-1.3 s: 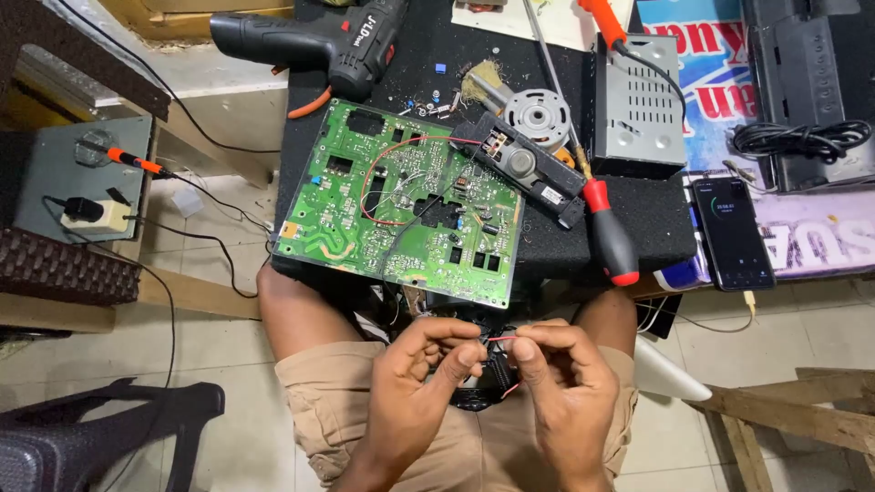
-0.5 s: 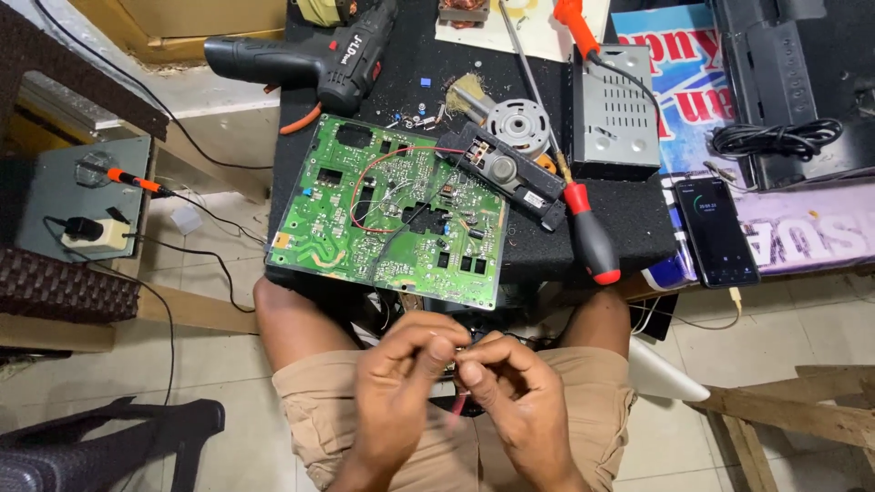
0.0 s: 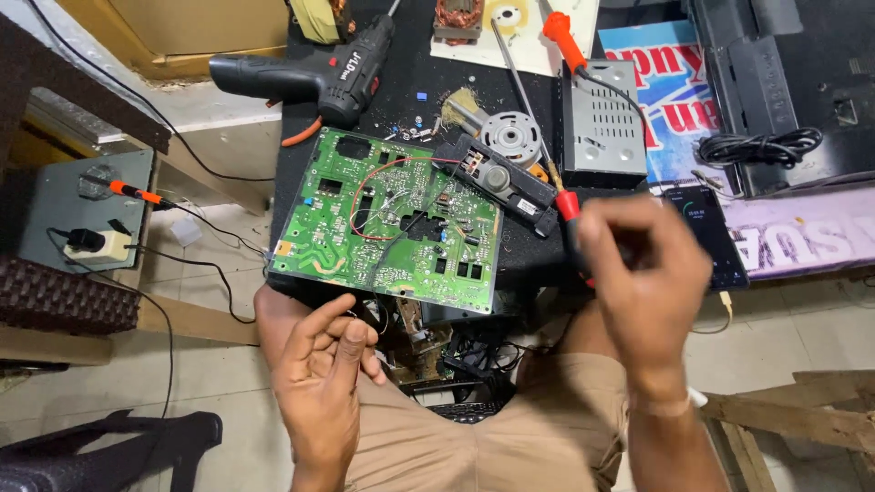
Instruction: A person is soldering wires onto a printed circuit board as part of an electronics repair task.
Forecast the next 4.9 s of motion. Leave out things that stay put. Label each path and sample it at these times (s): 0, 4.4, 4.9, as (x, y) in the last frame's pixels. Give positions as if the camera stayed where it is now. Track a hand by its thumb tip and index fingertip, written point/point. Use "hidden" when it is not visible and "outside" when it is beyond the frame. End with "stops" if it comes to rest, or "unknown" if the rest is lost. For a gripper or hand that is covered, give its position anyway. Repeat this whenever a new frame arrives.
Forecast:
silver solder wire: (394, 204) hidden (373, 218)
left hand: (358, 328)/(349, 298) (395, 216)/(381, 191) (396, 209)/(395, 199)

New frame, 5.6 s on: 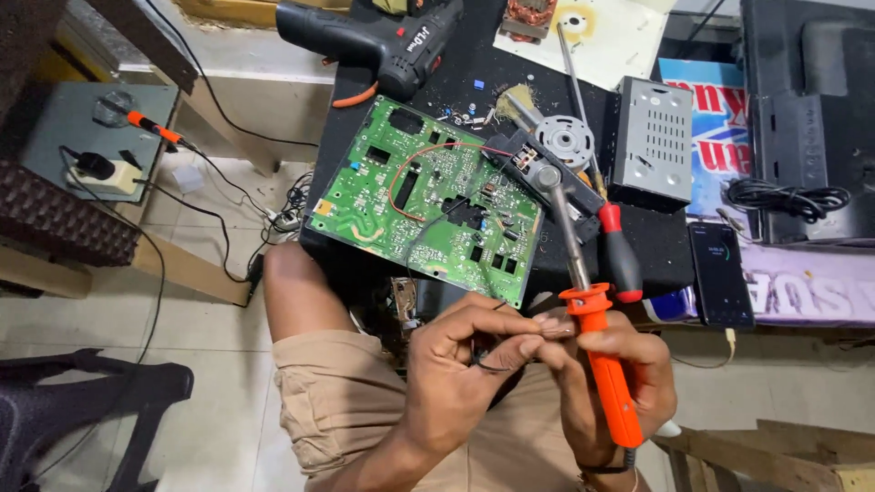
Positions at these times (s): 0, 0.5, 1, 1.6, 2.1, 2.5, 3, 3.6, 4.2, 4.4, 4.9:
orange soldering iron with thick metal tip: (595, 328) (633, 329) (617, 317) (567, 319) (565, 311) (562, 309) (555, 306) stops
short red and black wire: (487, 366) (471, 368) (394, 332) (358, 306) (354, 305) (358, 304) (362, 306) (359, 306) (365, 307) stops
silver solder wire: (550, 332) (545, 335) (417, 322) (401, 279) (395, 278) (397, 277) (398, 279) (396, 278) (402, 279) stops
left hand: (537, 340)/(534, 326) (520, 348)/(517, 343) (446, 319)/(447, 318) (395, 289)/(399, 287) (391, 286)/(394, 285) (391, 283)/(397, 284) (394, 284)/(398, 288) (392, 283)/(396, 287) (396, 285)/(400, 289) stops
right hand: (550, 350)/(590, 344) (584, 324)/(619, 342) (593, 338)/(611, 324) (576, 330)/(563, 314) (579, 310)/(561, 302) (575, 308)/(559, 301) (568, 305)/(554, 296) (567, 306)/(552, 298) (564, 306)/(551, 297) (564, 305)/(551, 298) (554, 309)/(544, 300)

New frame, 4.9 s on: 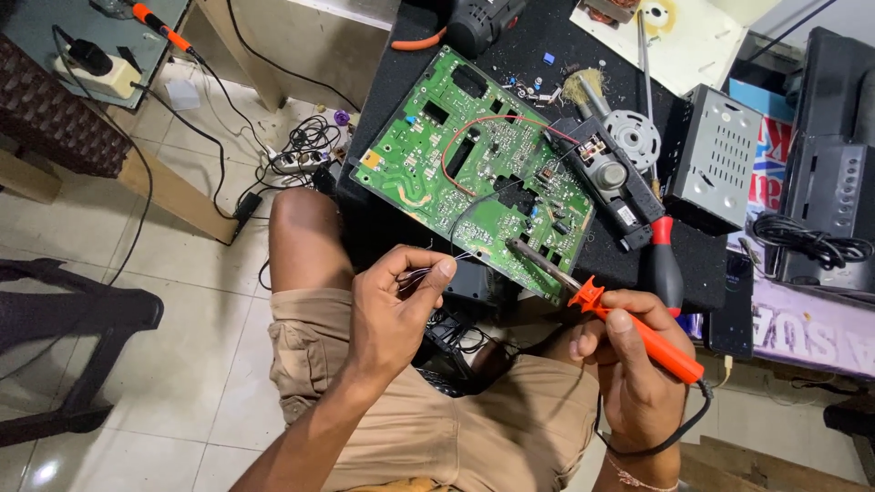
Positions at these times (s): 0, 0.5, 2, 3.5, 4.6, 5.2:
short red and black wire: (412, 280) (411, 281) (416, 284) (427, 282) (435, 283) (444, 284)
silver solder wire: (459, 258) (460, 257) (464, 259) (473, 259) (478, 257) (479, 254)
left hand: (450, 264)/(450, 269) (450, 264)/(449, 270) (452, 266)/(452, 271) (466, 263)/(465, 272) (471, 261)/(467, 268) (477, 262)/(469, 272)

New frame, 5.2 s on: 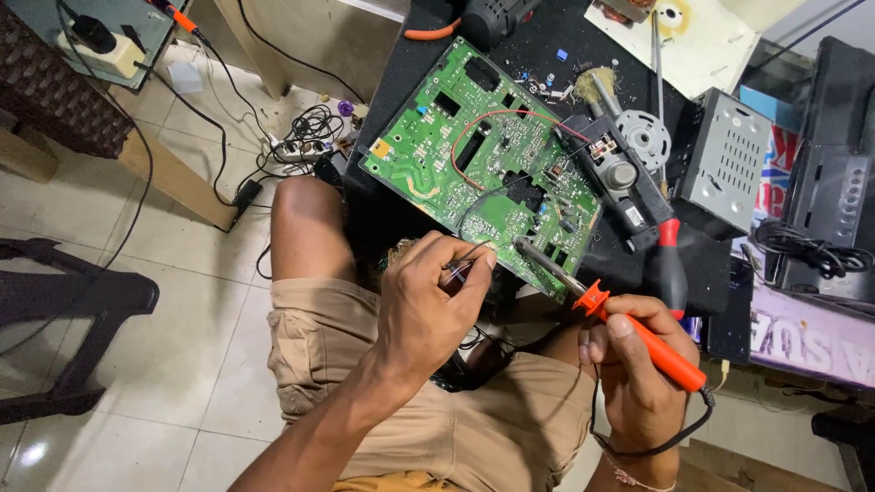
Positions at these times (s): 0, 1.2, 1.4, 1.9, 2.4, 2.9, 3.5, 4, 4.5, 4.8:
orange soldering iron with thick metal tip: (614, 320) (618, 321) (621, 320) (619, 319) (648, 324) (763, 355) (735, 343) (731, 350) (737, 345) (716, 345)
short red and black wire: (453, 276) (465, 273) (465, 274) (461, 276) hidden hidden hidden (548, 235) (642, 306) (653, 312)
silver solder wire: (489, 247) (499, 250) (500, 249) (497, 249) (482, 218) hidden hidden hidden hidden hidden
left hand: (487, 255)/(478, 265) (491, 257)/(486, 264) (492, 256)/(485, 265) (490, 256)/(484, 263) (475, 224)/(477, 219) (476, 123)/(490, 105) (488, 138)/(505, 108) (518, 212)/(518, 212) (620, 320)/(621, 303) (628, 334)/(626, 326)
right hand: (617, 318)/(605, 309) (620, 320)/(607, 312) (626, 322)/(612, 312) (622, 322)/(605, 313) (650, 335)/(639, 322) (735, 380)/(778, 351) (722, 368)/(742, 327) (720, 378)/(736, 334) (656, 365)/(745, 346) (637, 355)/(723, 349)

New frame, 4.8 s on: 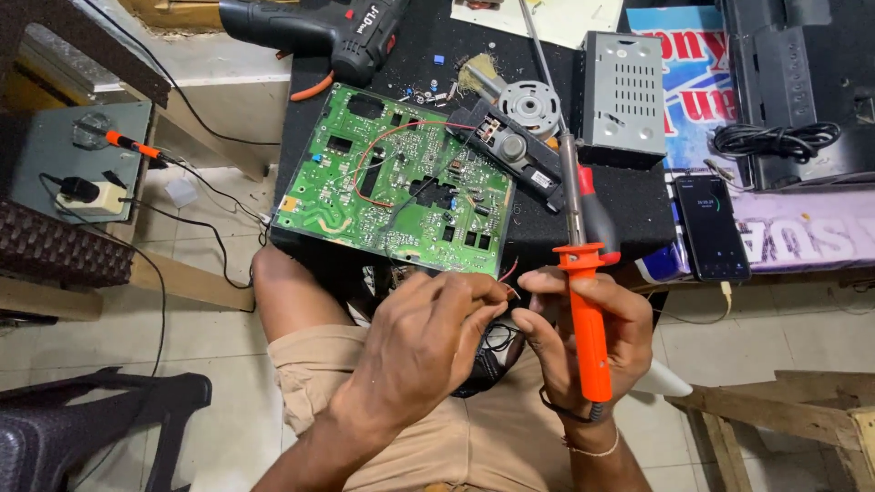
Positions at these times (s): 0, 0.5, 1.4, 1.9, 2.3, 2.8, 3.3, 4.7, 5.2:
orange soldering iron with thick metal tip: (582, 286) (562, 296) (559, 281) (553, 283) (553, 290) (538, 280) (537, 270) (529, 272) (523, 273)
short red and black wire: (510, 275) (507, 319) (504, 325) (479, 365) (396, 206) (404, 188) (405, 193) (407, 201) (408, 200)
left hand: (495, 302)/(489, 295) (495, 332)/(494, 319) (478, 352)/(495, 348) (463, 357)/(468, 349) (379, 217)/(366, 200) (388, 196)/(381, 194) (401, 204)/(396, 190) (401, 218)/(396, 225) (402, 221)/(393, 233)
right hand: (522, 318)/(586, 287) (528, 310)/(560, 297) (533, 299)/(564, 281) (527, 302)/(554, 282) (547, 311)/(551, 285) (542, 297)/(536, 271) (537, 286)/(533, 264) (533, 283)/(534, 264) (523, 287)/(526, 266)

